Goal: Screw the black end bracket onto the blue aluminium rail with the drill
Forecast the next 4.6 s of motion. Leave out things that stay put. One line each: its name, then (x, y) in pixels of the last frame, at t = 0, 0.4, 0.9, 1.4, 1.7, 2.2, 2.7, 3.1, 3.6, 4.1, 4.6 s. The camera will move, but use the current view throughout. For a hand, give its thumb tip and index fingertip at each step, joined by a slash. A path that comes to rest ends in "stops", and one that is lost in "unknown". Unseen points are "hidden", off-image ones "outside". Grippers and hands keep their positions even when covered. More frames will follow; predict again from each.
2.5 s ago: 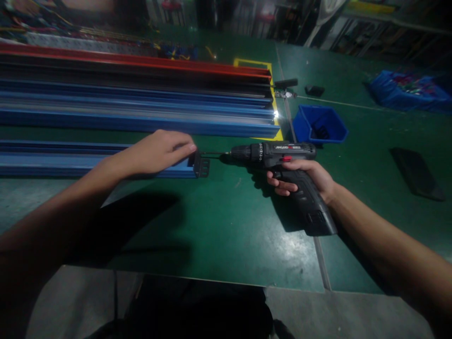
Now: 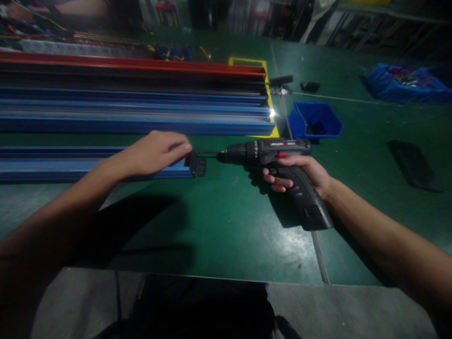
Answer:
right hand: (277, 162)/(267, 169) (277, 162)/(267, 169) (277, 162)/(267, 169) (276, 162)/(268, 169) (277, 162)/(267, 169) (277, 163)/(267, 170) (278, 163)/(267, 170) (279, 165)/(265, 170) (280, 170)/(269, 177) stops

